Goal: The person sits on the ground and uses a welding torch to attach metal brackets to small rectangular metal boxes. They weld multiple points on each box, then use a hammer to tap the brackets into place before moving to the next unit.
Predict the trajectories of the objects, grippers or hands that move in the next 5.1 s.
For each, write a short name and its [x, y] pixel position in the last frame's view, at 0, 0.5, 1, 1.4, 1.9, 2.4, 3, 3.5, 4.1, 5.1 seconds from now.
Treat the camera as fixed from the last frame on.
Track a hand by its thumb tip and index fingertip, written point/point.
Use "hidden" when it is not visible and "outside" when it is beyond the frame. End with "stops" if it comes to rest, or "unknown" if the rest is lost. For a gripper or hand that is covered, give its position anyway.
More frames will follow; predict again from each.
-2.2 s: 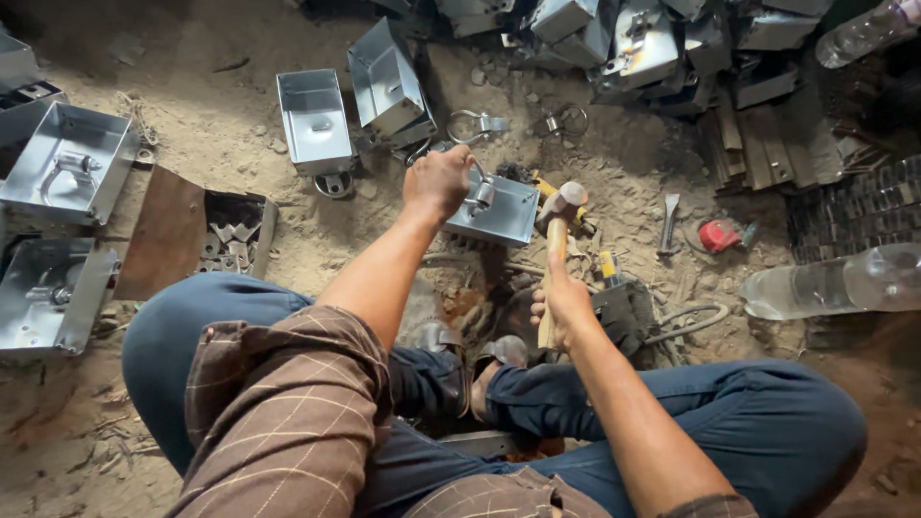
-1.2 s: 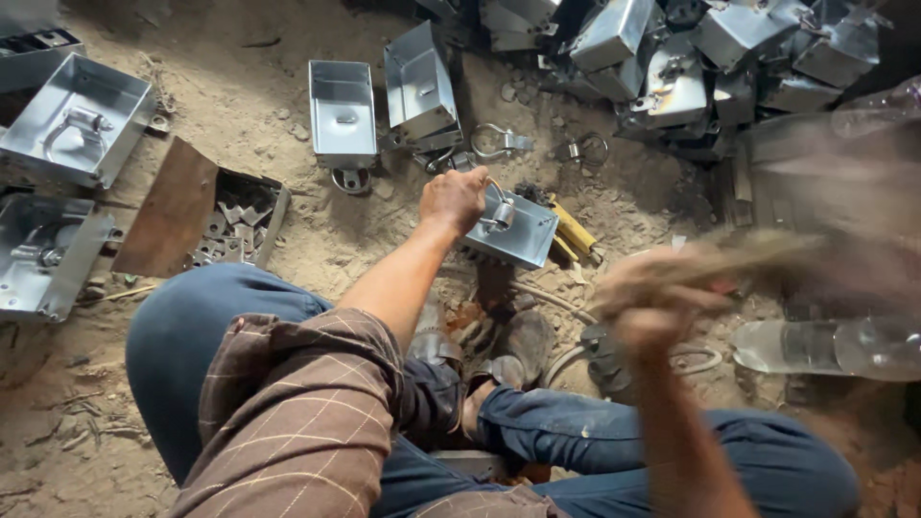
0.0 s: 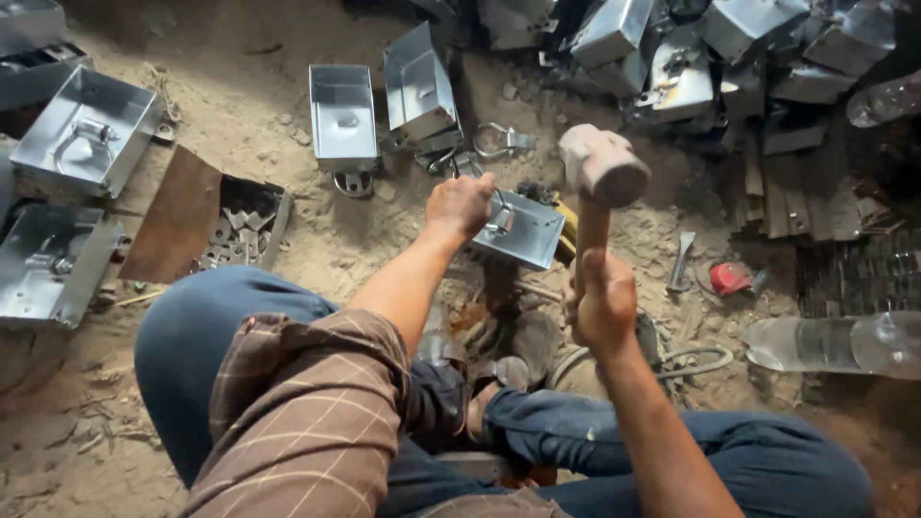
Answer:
wooden-handled hammer: [596, 216] [589, 215] [727, 200] [536, 213] [541, 221] [595, 204] [530, 236] [552, 243] [553, 254] [492, 331]
rectangular metal box with bracket: [518, 229] [515, 233] [491, 216] [484, 213] [485, 211] [498, 210] [486, 221] [497, 217] [471, 210] [476, 200]
left hand: [481, 192]/[484, 190] [492, 190]/[487, 191] [547, 256]/[531, 213] [536, 265]/[535, 247] [526, 269]/[527, 258] [501, 272]/[490, 253] [495, 273]/[488, 273] [506, 282]/[491, 276] [457, 146]/[448, 189] [467, 150]/[468, 179]
right hand: [584, 259]/[568, 285] [594, 244]/[570, 277] [680, 265]/[632, 264] [543, 233]/[536, 267] [551, 241]/[542, 277] [601, 230]/[578, 267] [541, 244]/[532, 279] [565, 261]/[547, 287] [564, 273]/[545, 300] [496, 354]/[505, 360]

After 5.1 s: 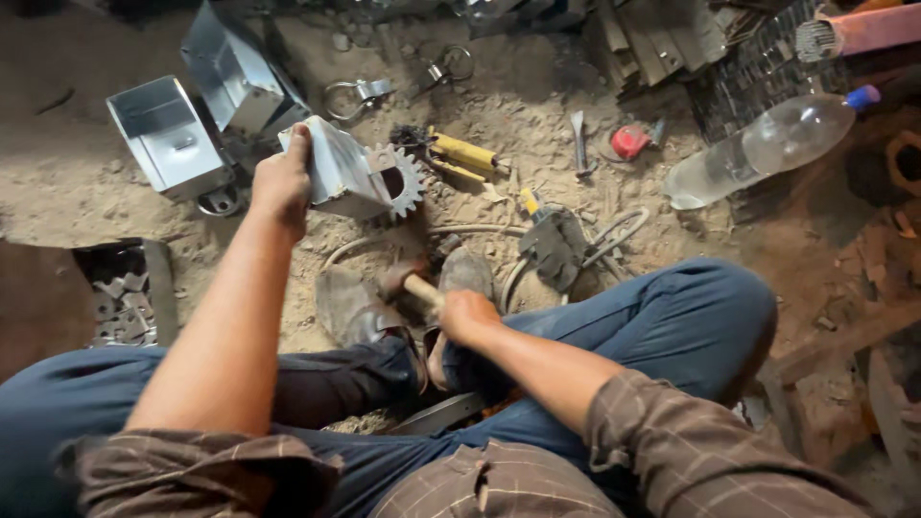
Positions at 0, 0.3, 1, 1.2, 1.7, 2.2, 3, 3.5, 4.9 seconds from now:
wooden-handled hammer: [422, 289] [440, 309] stops
rectangular metal box with bracket: [338, 171] [332, 171] [330, 176] [334, 170] [350, 170] [392, 199] [361, 239] [370, 232] [393, 226]
yellow welding electrode holder with glove wrap: [551, 240] [551, 240] [545, 212] [543, 139] [538, 139] [481, 152] [466, 175] [465, 183] [488, 170]
left hand: [298, 125]/[322, 154] [285, 130]/[302, 170] [287, 132]/[303, 177] [295, 132]/[310, 170] [313, 138]/[311, 166] [385, 202]/[414, 185] [437, 205]/[435, 218] [428, 213]/[426, 207] [480, 249]/[468, 227]
right hand: [437, 308]/[450, 309] [481, 239]/[504, 244] [539, 226]/[572, 206] [532, 170]/[562, 148] [551, 142]/[533, 139] [495, 155]/[477, 149] [524, 144]/[508, 158] [498, 172]/[492, 139] [489, 195]/[501, 164]

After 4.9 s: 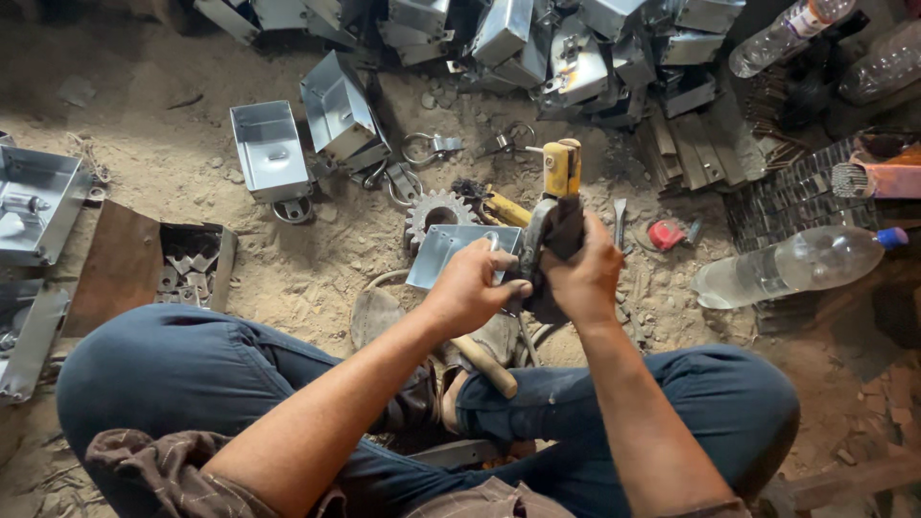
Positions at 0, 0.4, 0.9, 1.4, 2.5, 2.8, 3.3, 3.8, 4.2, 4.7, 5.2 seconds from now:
rectangular metal box with bracket: [455, 256] [452, 256] [488, 264] [414, 222] [422, 233] [421, 221] stops
yellow welding electrode holder with glove wrap: [555, 224] [551, 226] [569, 222] [530, 252] [493, 254] [490, 252] [478, 241] stops
left hand: [529, 293]/[521, 272] [526, 289]/[521, 270] [492, 268]/[495, 245] [377, 201]/[372, 184] [374, 188]/[395, 219] [367, 188]/[398, 211] [367, 193]/[395, 224] stops
right hand: [545, 248]/[562, 223] [542, 258]/[551, 210] [544, 238]/[560, 210] [520, 258]/[519, 252] [471, 272]/[494, 254] [467, 272]/[493, 253] [460, 261]/[485, 239] [457, 263]/[482, 241] [459, 260]/[484, 240] [453, 259]/[476, 244] [457, 264]/[488, 234]

